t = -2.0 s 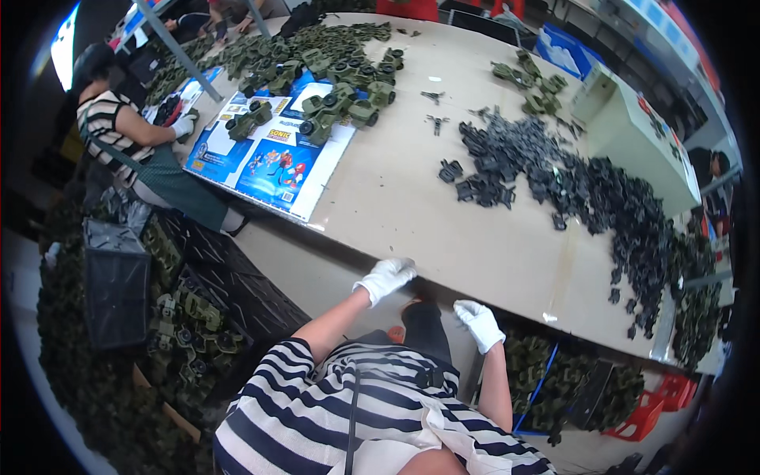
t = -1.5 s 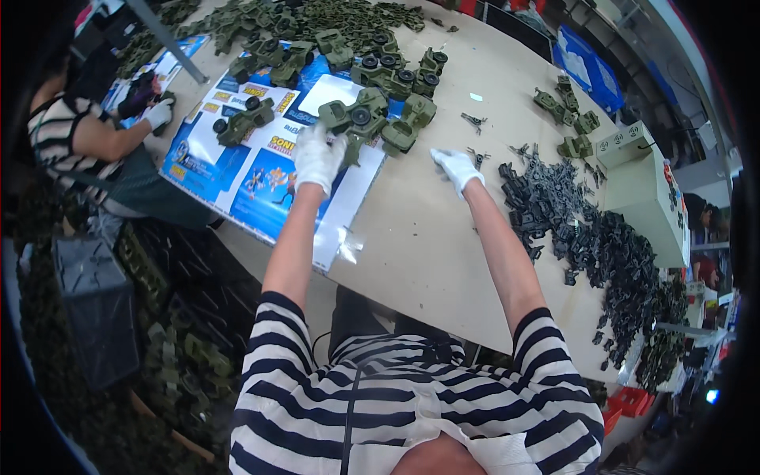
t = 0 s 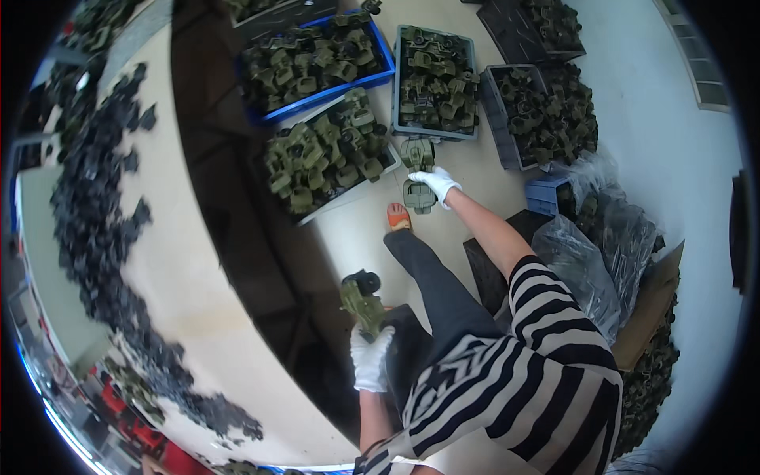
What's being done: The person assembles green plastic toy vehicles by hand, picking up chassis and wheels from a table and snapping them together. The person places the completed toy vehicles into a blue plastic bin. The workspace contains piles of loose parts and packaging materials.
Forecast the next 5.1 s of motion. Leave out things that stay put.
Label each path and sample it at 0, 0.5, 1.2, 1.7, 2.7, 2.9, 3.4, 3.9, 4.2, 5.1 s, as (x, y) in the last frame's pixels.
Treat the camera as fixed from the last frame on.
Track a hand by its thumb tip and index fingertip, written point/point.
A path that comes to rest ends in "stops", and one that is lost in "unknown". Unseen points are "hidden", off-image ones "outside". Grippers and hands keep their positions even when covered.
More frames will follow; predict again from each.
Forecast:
green toy jeep: (366, 306) (375, 232) (401, 178) (408, 97) (401, 103) (401, 103) (401, 103) (401, 103) (401, 103) hidden
green toy jeep: (418, 175) (417, 111) (389, 55) (389, 55) (369, 91) (375, 95) (376, 92) (354, 38) (355, 31) hidden
left hand: (390, 329)/(374, 317) (395, 260)/(383, 253) (420, 204)/(405, 200) (422, 122)/(398, 111) (430, 207)/(425, 207) (422, 214)/(419, 215) (413, 232)/(411, 234) (407, 227)/(406, 230) (407, 233)/(405, 234) (361, 402)/(357, 396)
right hand: (409, 177)/(413, 175) (420, 138)/(430, 124) (392, 115)/(401, 116) (421, 108)/(431, 94) (373, 98)/(377, 89) (381, 84)/(382, 84) (377, 101)/(383, 89) (347, 28)/(360, 13) (350, 56)/(357, 48) outside

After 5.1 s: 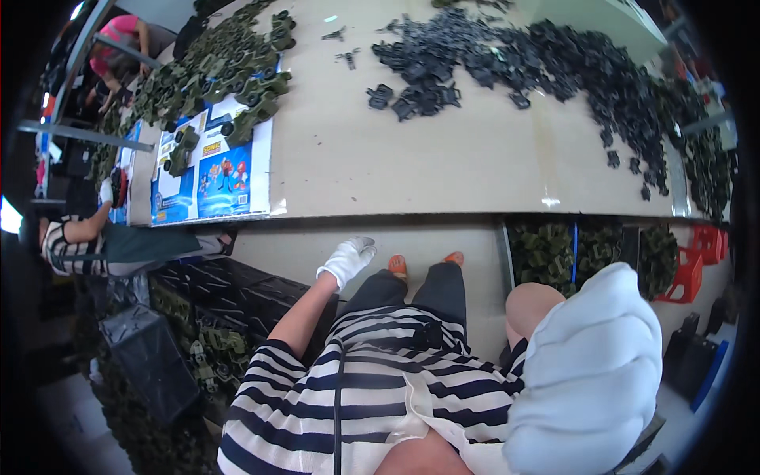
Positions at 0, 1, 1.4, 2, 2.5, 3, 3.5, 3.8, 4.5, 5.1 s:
green toy jeep: (247, 121) (288, 140) (315, 154) (318, 157) (333, 173) (337, 174) (334, 162) (338, 168) (336, 162) (336, 162)
green toy jeep: (266, 90) (266, 90) (266, 90) (266, 90) (266, 90) (266, 90) (266, 90) (266, 90) (264, 92) (295, 145)
small black plastic bumper part: hidden (396, 101) (389, 108) (402, 146) (349, 115) (350, 115) (321, 109) (322, 112) hidden hidden
left hand: (373, 249)/(371, 242) (280, 160)/(294, 142) (298, 145)/(286, 124) (327, 151)/(321, 137) (334, 151)/(333, 146) (335, 149)/(337, 141) (305, 127)/(320, 104) (320, 127)/(322, 112) (273, 100)/(266, 72) (282, 146)/(286, 110)
right hand: outside/(528, 426) (385, 106)/(397, 101) (382, 113)/(391, 112) (401, 156)/(397, 133) (362, 109)/(350, 112) (364, 111)/(351, 113) (336, 95)/(327, 104) (316, 134)/(330, 103) (361, 121)/(367, 109) (399, 123)/(412, 116)

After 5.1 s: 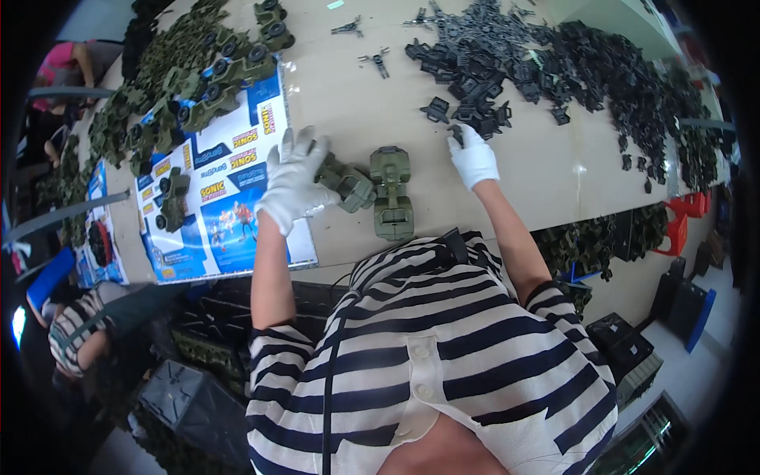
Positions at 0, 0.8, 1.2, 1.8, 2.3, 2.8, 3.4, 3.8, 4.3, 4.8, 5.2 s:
green toy jeep: (338, 180) (324, 207) (375, 229) (404, 237) (426, 225) (427, 236) (440, 187) (432, 198) stops
green toy jeep: (172, 198) (172, 198) (172, 198) (172, 198) (172, 198) (172, 198) (167, 204) (202, 193) (315, 168) (322, 148) (383, 221)
small black plastic bumper part: (456, 134) (454, 167) (451, 139) (419, 166) (411, 153) (418, 169) hidden hidden hidden hidden hidden
small black plastic bumper part: (436, 110) (436, 110) (436, 110) (436, 110) (436, 110) (436, 110) (436, 110) (436, 110) (409, 113) (422, 108) (391, 145)
left hand: (326, 188)/(320, 139) (330, 195)/(306, 167) (384, 221)/(365, 171) (418, 228)/(392, 175) (440, 205)/(375, 152) (425, 197)/(402, 162) (195, 187)/(168, 185) (215, 191)/(209, 183) (296, 169)/(293, 143) (336, 146)/(300, 132) (394, 212)/(372, 174)
right hand: (449, 140)/(460, 130) (459, 161)/(468, 142) (453, 157)/(443, 134) (438, 176)/(412, 160) (436, 136)/(403, 146) (424, 181)/(417, 162) (473, 145)/(474, 138) (449, 115)/(453, 99) (421, 118)/(411, 104) (425, 118)/(420, 98) (413, 146)/(388, 133)

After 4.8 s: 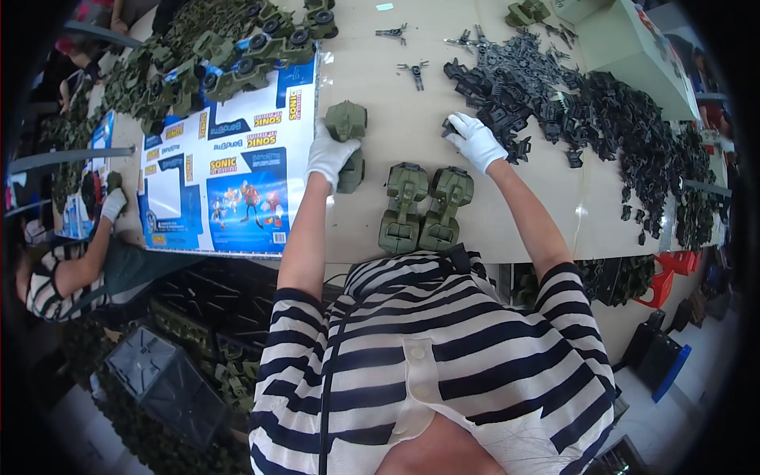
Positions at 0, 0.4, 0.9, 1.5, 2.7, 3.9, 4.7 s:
green toy jeep: (346, 145) (401, 229) (404, 233) (417, 229) (364, 193) stops
green toy jeep: hidden hidden hidden hidden (283, 42) (337, 108) (328, 141)
small black plastic bumper part: (450, 127) (425, 159) (424, 163) (424, 168) hidden hidden hidden
left hand: (361, 145)/(327, 124) (415, 223)/(397, 182) (422, 224)/(401, 192) (432, 213)/(389, 160) (305, 67)/(296, 33) (333, 127)/(318, 116) (347, 146)/(335, 108)
right hand: (449, 137)/(449, 116) (444, 164)/(420, 146) unknown

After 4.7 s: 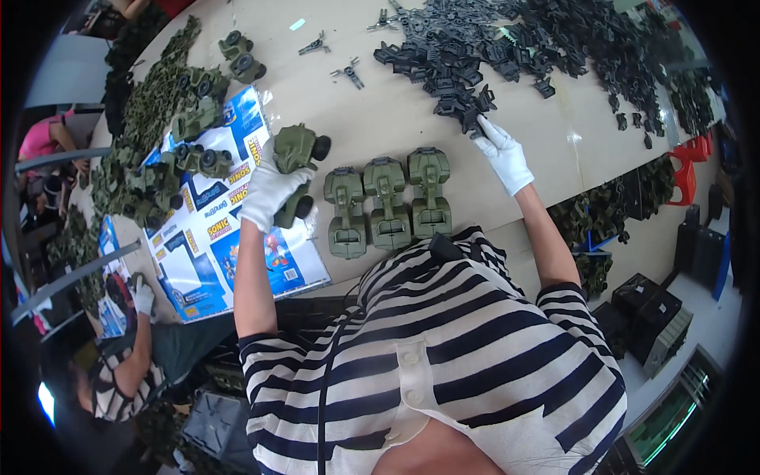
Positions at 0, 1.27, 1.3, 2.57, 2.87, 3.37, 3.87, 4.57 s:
green toy jeep: (293, 175) (416, 224) (415, 226) (389, 148) stops
green toy jeep: (199, 160) (199, 160) (199, 160) (220, 164) (285, 172) (294, 184) (315, 218) (409, 236)
small black plastic bumper part: (477, 128) (403, 161) (400, 164) hidden hidden hidden hidden hidden
small black plastic bumper part: hidden hidden hidden hidden (454, 106) (473, 150) (477, 164) (412, 166)
left hand: (311, 173)/(287, 141) (423, 215)/(360, 164) (417, 222)/(358, 159) (225, 155)/(209, 153) (310, 186)/(265, 154) (304, 165)/(268, 152) (325, 203)/(290, 168) (433, 230)/(392, 173)
right hand: (474, 141)/(478, 119) (413, 162)/(396, 151) (415, 164)/(395, 156) (445, 104)/(458, 91) (440, 87)/(457, 73) (475, 156)/(477, 148) (473, 173)/(488, 152) (438, 165)/(406, 156)

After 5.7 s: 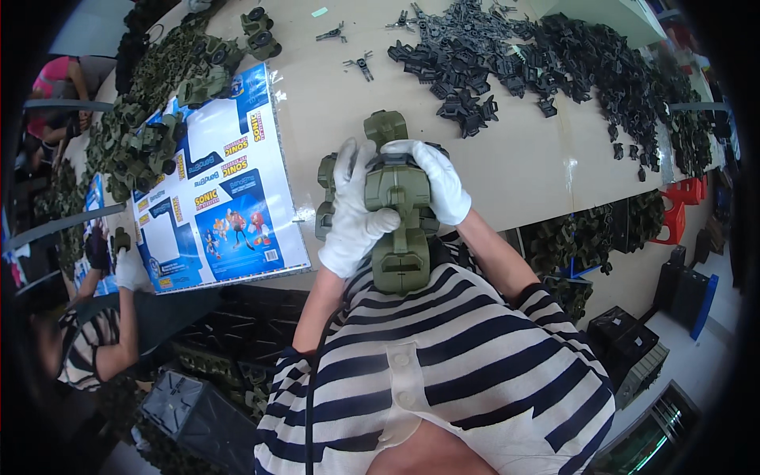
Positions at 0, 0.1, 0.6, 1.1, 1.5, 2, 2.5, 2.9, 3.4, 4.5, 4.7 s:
green toy jeep: (399, 223) (391, 224) (383, 224) (343, 149) stops
green toy jeep: (205, 87) (205, 87) (205, 87) (206, 80) (244, 113) (283, 160) (296, 172) (294, 193) (326, 203) (406, 217) (405, 214)
small black plastic bumper part: (395, 160) (380, 163) (365, 167) hidden hidden hidden hidden hidden hidden hidden hidden
small black plastic bumper part: hidden hidden hidden hidden (496, 111) (513, 131) (508, 143) (508, 148) (465, 133) (423, 144) (423, 141)
left hand: (413, 223)/(368, 147) (391, 213)/(362, 148) (366, 178)/(357, 160) (230, 87)/(201, 83) (258, 141)/(249, 119) (271, 154)/(258, 153) (283, 191)/(290, 150) (309, 201)/(283, 162) (330, 202)/(309, 154) (421, 205)/(395, 159) (420, 204)/(395, 157)
right hand: (418, 146)/(388, 149) (404, 153)/(379, 145) (377, 168)/(373, 155) (435, 101)/(434, 89) (487, 110)/(504, 114) (509, 131)/(512, 121) (506, 140)/(522, 150) (501, 153)/(519, 144) (473, 146)/(468, 128) (447, 150)/(416, 137) (446, 147)/(418, 135)

